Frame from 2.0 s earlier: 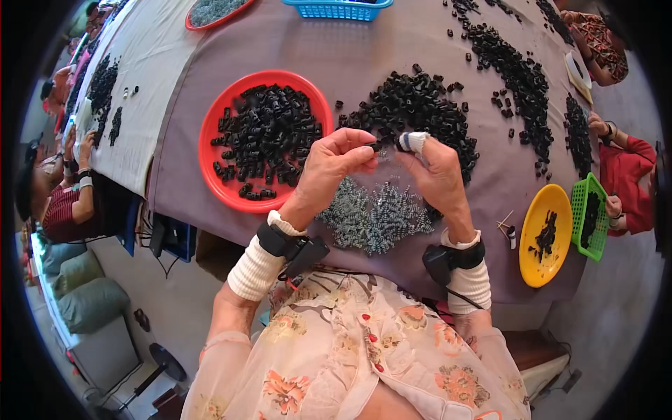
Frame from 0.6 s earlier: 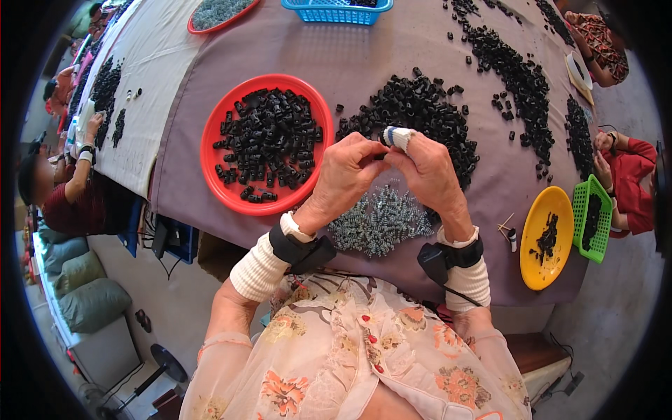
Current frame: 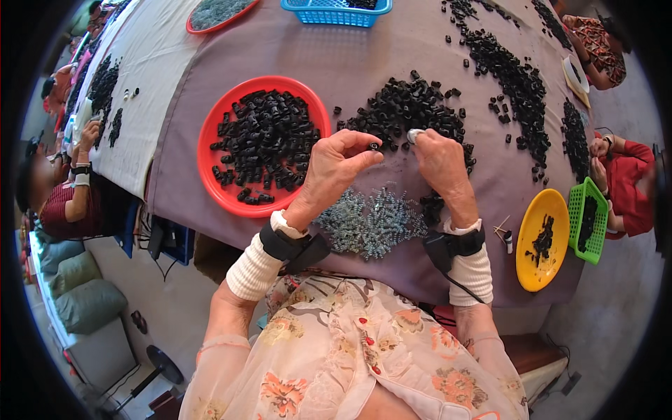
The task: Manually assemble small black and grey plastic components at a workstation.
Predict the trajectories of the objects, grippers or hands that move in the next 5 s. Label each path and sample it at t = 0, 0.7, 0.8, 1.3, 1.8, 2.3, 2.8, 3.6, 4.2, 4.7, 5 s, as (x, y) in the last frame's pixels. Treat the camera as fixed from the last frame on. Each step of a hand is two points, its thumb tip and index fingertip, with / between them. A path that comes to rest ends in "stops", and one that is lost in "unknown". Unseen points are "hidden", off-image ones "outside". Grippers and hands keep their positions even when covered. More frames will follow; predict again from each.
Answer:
small black plastic cap: (374, 146) (375, 144) (377, 148) (375, 144) (378, 144) (387, 145) (389, 146) (382, 145) (383, 152) stops
left hand: (377, 155)/(377, 143) (377, 150)/(384, 144) (379, 153)/(385, 147) (379, 150)/(382, 140) (385, 150)/(386, 140) (387, 152)/(390, 135) (384, 154)/(388, 137) (376, 153)/(381, 137) (370, 157)/(381, 143) (368, 160)/(378, 147) (368, 158)/(378, 148)
right hand: (416, 143)/(417, 143) (388, 158)/(397, 142) (389, 162)/(398, 148) (391, 158)/(400, 148) (396, 160)/(405, 147) (395, 153)/(407, 139) (397, 153)/(406, 139) (395, 148)/(401, 140) (400, 160)/(403, 156) (395, 163)/(398, 160) (393, 163)/(397, 160)

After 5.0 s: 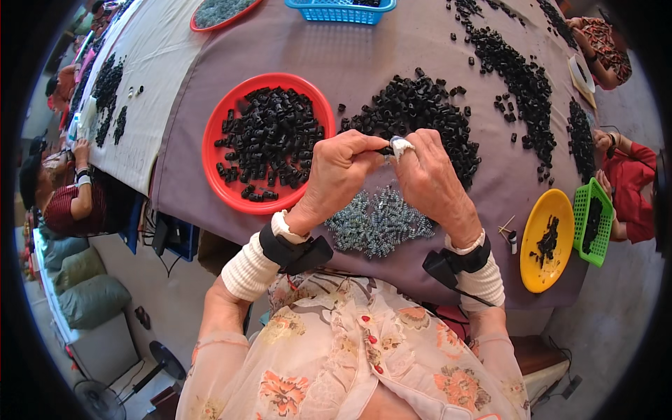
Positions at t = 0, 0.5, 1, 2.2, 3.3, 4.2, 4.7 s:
small black plastic cap: (383, 151) (385, 153) (387, 149) (386, 151) (382, 139) (389, 141) (395, 143)
small black plastic socket piece: (391, 150) (393, 152) (394, 149) (392, 150) (395, 144) (405, 140) (404, 140)
left hand: (373, 156)/(383, 145) (375, 159)/(386, 147) (380, 157)/(387, 143) (371, 155)/(386, 141) (382, 147)/(380, 133) (387, 147)/(389, 133) (393, 150)/(396, 135)
right hand: (398, 160)/(402, 158) (397, 163)/(406, 161) (395, 160)/(406, 157) (397, 161)/(405, 157) (396, 155)/(403, 143) (405, 149)/(414, 136) (405, 148)/(411, 135)

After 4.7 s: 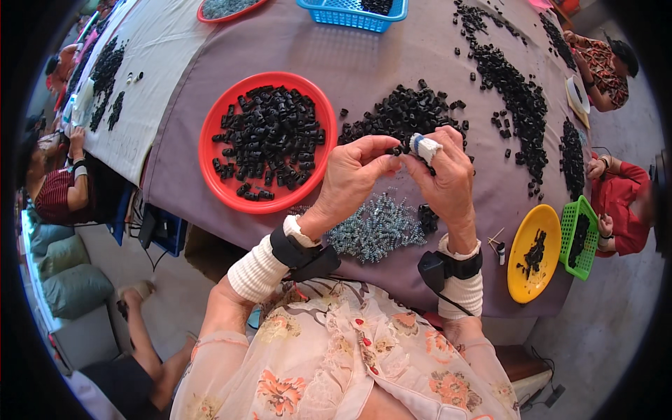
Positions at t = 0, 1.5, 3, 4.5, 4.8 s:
left hand: (394, 158)/(397, 144) (386, 161)/(395, 146) (380, 157)/(387, 156) (264, 126)/(283, 133) (305, 134)/(317, 135)
right hand: (406, 157)/(414, 145) (406, 161)/(413, 147) (385, 165)/(398, 151) (418, 138)/(422, 136) (413, 142)/(415, 139)

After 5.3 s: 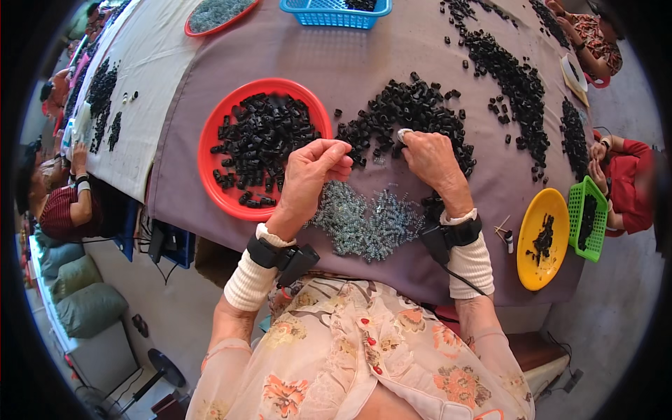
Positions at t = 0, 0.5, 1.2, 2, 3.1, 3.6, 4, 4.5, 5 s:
small black plastic cap: hidden hidden (355, 149) (379, 148) (375, 137) (376, 134) (389, 130) (391, 125) (394, 125)
small black plastic socket piece: hidden hidden hidden hidden hidden (395, 144) (400, 134) (403, 130) (405, 124)
left hand: (337, 145)/(347, 147) (367, 145)/(374, 144) (345, 148)/(355, 145) (376, 154)/(382, 141) (372, 142)/(377, 134) (372, 138)/(378, 131) (389, 136)/(390, 125) (390, 132)/(392, 120) (394, 134)/(396, 119)
right hand: (407, 147)/(412, 144) (383, 152)/(391, 145) (385, 162)/(392, 158) (388, 151)/(391, 136) (394, 157)/(399, 146) (394, 151)/(398, 142) (403, 139)/(407, 130) (407, 137)/(412, 129) (407, 132)/(414, 121)

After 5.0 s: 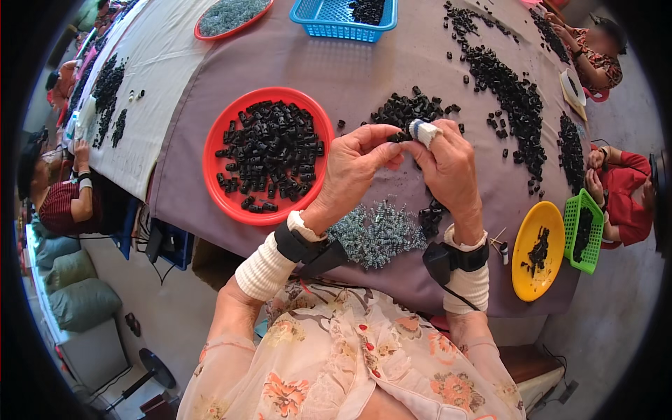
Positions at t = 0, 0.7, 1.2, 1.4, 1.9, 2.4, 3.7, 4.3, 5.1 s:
small black plastic cap: (396, 138) (398, 140) (395, 143) (394, 145) (391, 153) (390, 154) (392, 153) (392, 159) hidden
small black plastic socket piece: (406, 136) (407, 137) (403, 141) (401, 144) (398, 152) (397, 153) (396, 153) (397, 158) hidden
left hand: (395, 146)/(398, 131) (394, 150)/(398, 132) (391, 151)/(396, 135) (387, 153)/(395, 137) (383, 162)/(393, 147) (383, 163)/(393, 151) (382, 148)/(390, 152) (381, 152)/(388, 161) (291, 135)/(302, 143)
right hand: (408, 144)/(415, 134) (408, 147)/(414, 138) (408, 150)/(414, 145) (406, 154)/(412, 151) (404, 163)/(410, 159) (402, 165)/(408, 161) (380, 164)/(402, 150) (382, 167)/(399, 156) (378, 174)/(382, 138)

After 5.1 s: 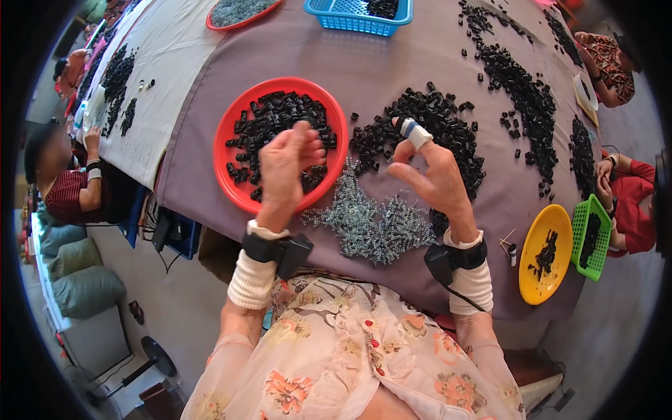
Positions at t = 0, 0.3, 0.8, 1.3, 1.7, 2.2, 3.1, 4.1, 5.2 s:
left hand: (303, 126)/(315, 134) (321, 129)/(327, 130) (388, 143)/(390, 141) (384, 140)/(385, 139) (400, 158)/(401, 158) (430, 203)/(431, 196) (427, 213)/(429, 205) (423, 164)/(424, 170) (381, 129)/(406, 145)
right hand: (391, 168)/(396, 132) (395, 182)/(395, 127) (390, 186)/(390, 146) (473, 147)/(464, 139) (474, 166)/(466, 162) (472, 178)/(466, 176) (466, 173)/(462, 171) (412, 184)/(417, 143) (399, 167)/(403, 154)

